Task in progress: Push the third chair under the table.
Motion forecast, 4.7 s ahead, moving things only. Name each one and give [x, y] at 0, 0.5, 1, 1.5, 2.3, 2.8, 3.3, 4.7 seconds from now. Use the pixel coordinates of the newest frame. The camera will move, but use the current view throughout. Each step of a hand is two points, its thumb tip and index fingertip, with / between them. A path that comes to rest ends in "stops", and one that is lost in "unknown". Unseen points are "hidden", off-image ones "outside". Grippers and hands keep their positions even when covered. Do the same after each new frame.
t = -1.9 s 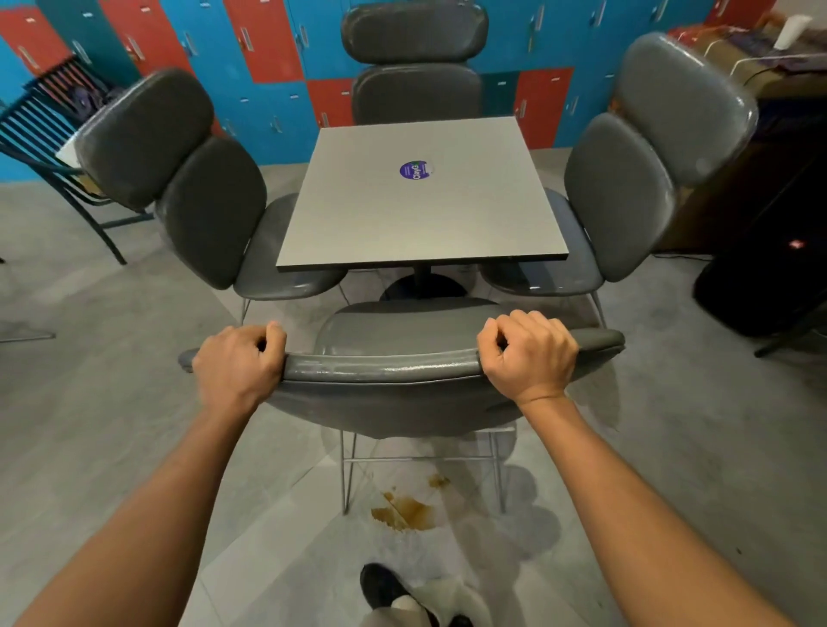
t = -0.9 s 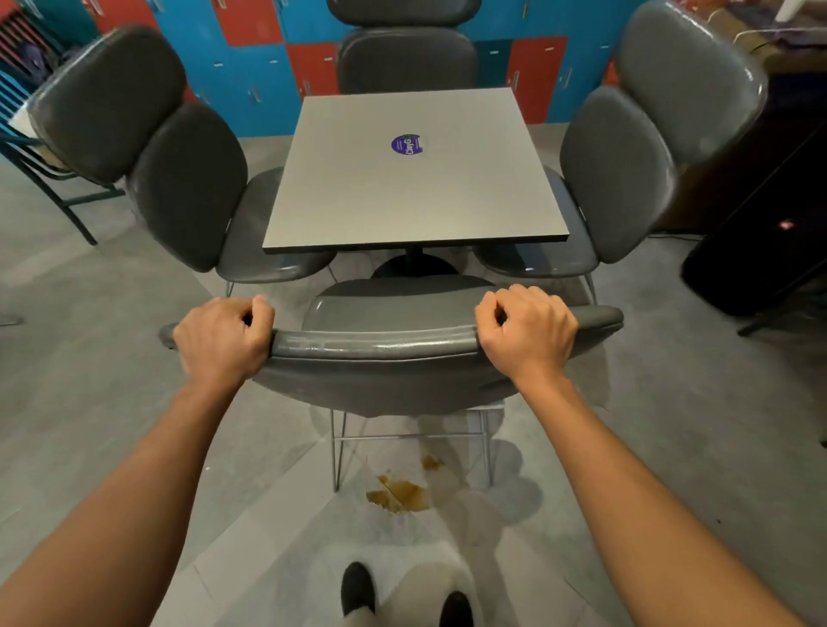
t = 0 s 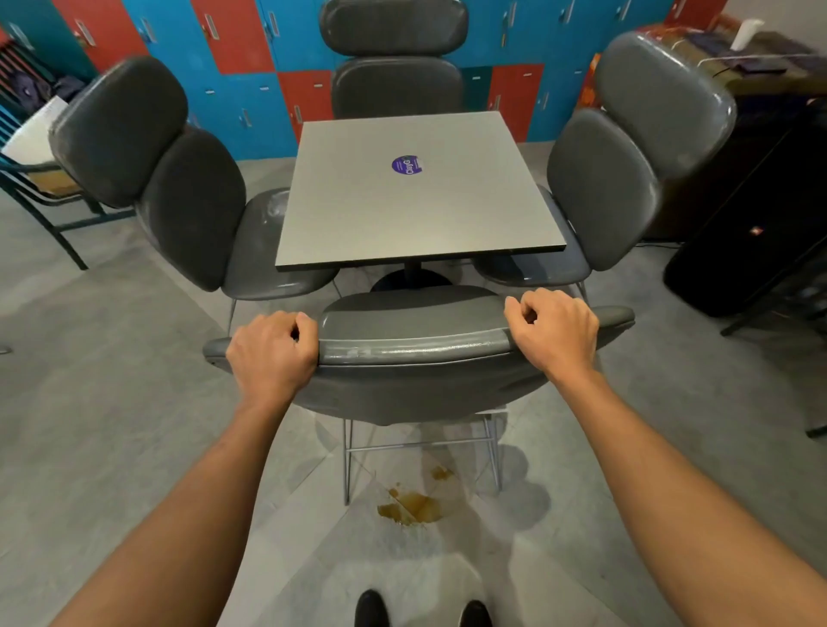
gray padded chair: [416, 370] [421, 359] [425, 363] [436, 373] [413, 376] [430, 367] [441, 369] [489, 363]
left hand: [300, 316]/[295, 352] [297, 312]/[296, 345] [294, 315]/[297, 348] [307, 317]/[308, 350] [305, 318]/[290, 353] [322, 314]/[317, 352] [338, 316]/[329, 348] [62, 379]/[26, 333]
right hand: [515, 298]/[528, 327] [529, 290]/[529, 319] [528, 291]/[527, 320] [522, 297]/[528, 324] [515, 310]/[525, 347] [534, 292]/[540, 325] [540, 296]/[544, 329] [114, 349]/[130, 299]

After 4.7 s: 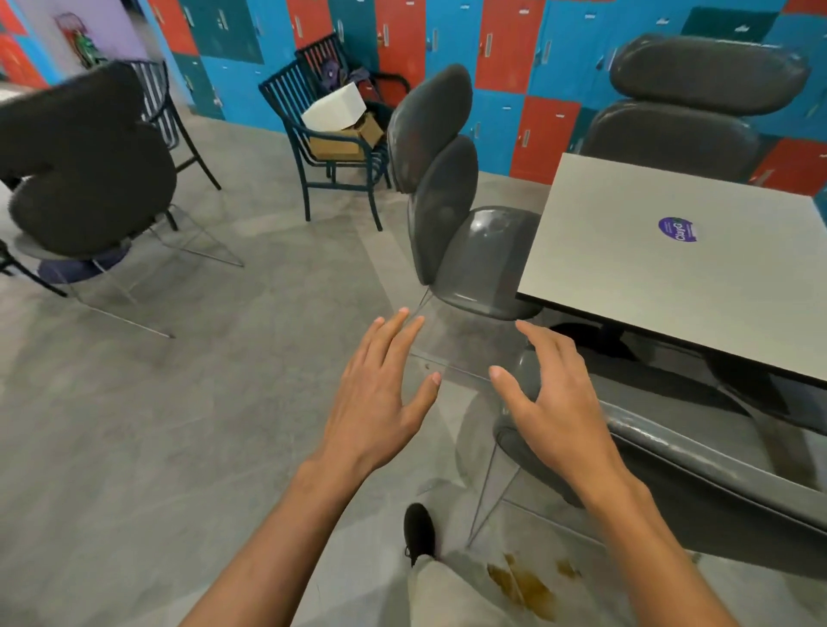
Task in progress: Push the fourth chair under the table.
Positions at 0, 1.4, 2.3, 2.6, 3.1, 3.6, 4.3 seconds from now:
gray padded chair: [450, 213] [450, 213] [450, 213] [450, 213] [450, 213] [460, 199] [463, 203]
left hand: [436, 371]/[417, 315] [340, 136]/[339, 110] [387, 80]/[395, 61] [414, 74]/[426, 58] [439, 74]/[458, 59] [430, 74]/[449, 90] [420, 82]/[455, 85]
right hand: [498, 366]/[518, 320] [365, 130]/[387, 115] [391, 80]/[417, 74] [402, 75]/[429, 71] [413, 73]/[439, 78] [406, 99]/[424, 102] [403, 106]/[422, 121]

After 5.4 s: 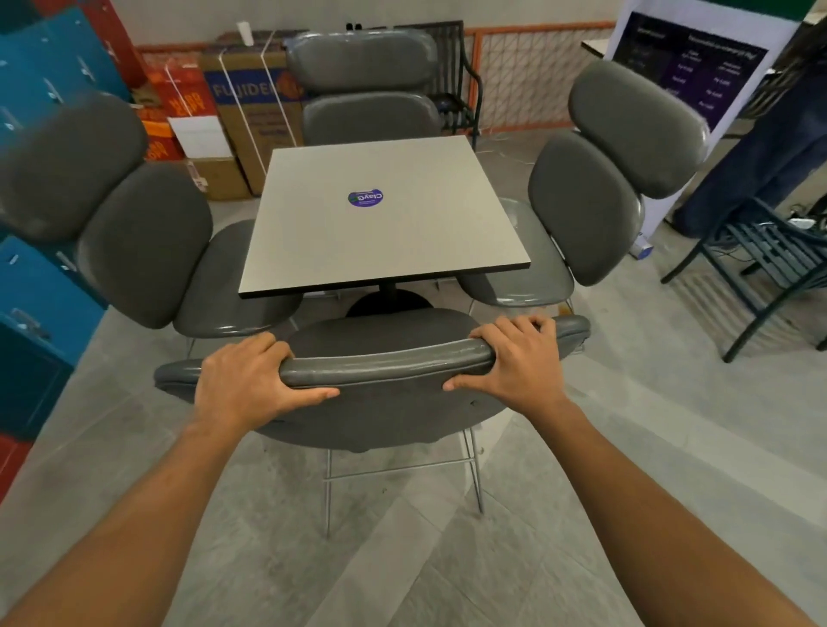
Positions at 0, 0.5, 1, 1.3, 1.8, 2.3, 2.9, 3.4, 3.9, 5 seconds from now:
gray padded chair: [385, 388] [396, 379] [397, 377] [398, 377] [394, 374] [391, 376] [394, 361] [397, 361] [397, 363] [428, 366]
left hand: [335, 388]/[286, 369] [369, 361]/[314, 355] [369, 359]/[315, 355] [364, 362]/[310, 358] [345, 357]/[290, 352] [340, 347]/[290, 341] [345, 335]/[292, 331] [344, 335]/[291, 333] [338, 339]/[314, 317] outside
right hand: [445, 380]/[478, 343] [467, 345]/[503, 318] [465, 346]/[499, 318] [458, 347]/[497, 319] [440, 345]/[483, 321] [439, 342]/[483, 317] [436, 324]/[477, 302] [435, 325]/[479, 303] [438, 329]/[468, 307] outside/[7, 317]

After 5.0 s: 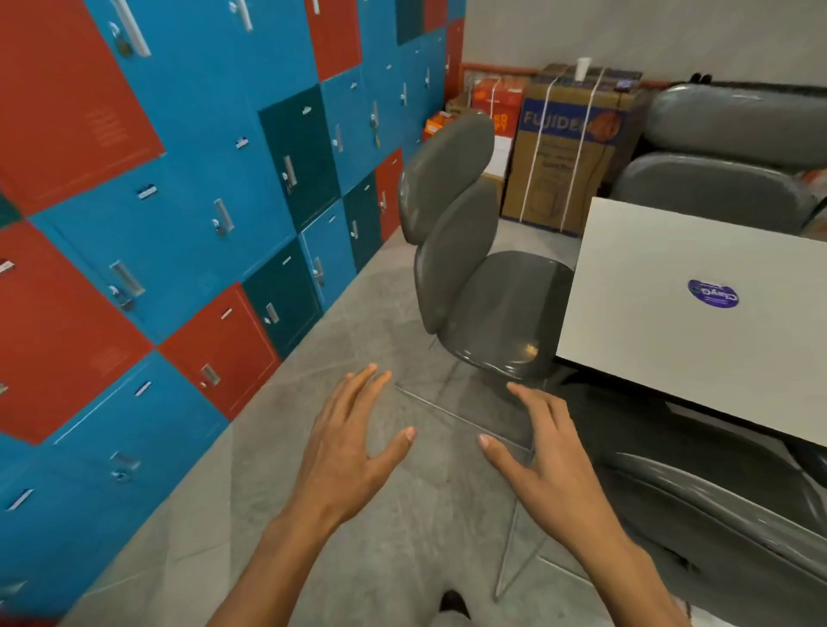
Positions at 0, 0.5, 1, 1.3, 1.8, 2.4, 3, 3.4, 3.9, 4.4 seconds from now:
left hand: [409, 427]/[382, 367] [371, 303]/[350, 265] [379, 212]/[366, 185] [370, 186]/[364, 158] [377, 151]/[385, 131] [414, 125]/[428, 109] [458, 122]/[480, 113] [456, 121]/[460, 135] [468, 127]/[460, 134] [467, 122]/[464, 138]
right hand: [484, 437]/[509, 380] [413, 302]/[438, 270] [405, 212]/[429, 192] [389, 182]/[415, 167] [385, 151]/[416, 146] [421, 130]/[451, 134] [435, 120]/[460, 128] [429, 140]/[447, 152] [426, 141]/[435, 159] [425, 135]/[431, 154]

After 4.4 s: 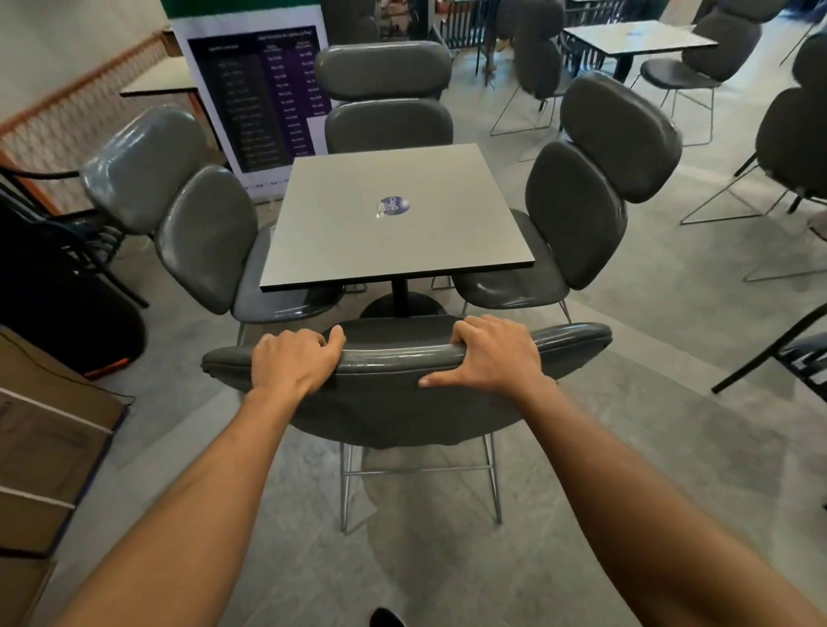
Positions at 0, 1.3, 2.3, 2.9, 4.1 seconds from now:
gray padded chair: [407, 388] [392, 392] [393, 394] [390, 389] [389, 387]
left hand: [337, 323]/[320, 359] [315, 328]/[307, 368] [306, 339]/[303, 377] [305, 321]/[299, 357] [292, 316]/[286, 348]
right hand: [421, 374]/[461, 349] [408, 377]/[450, 354] [404, 382]/[448, 359] [404, 360]/[453, 347] [393, 358]/[443, 341]

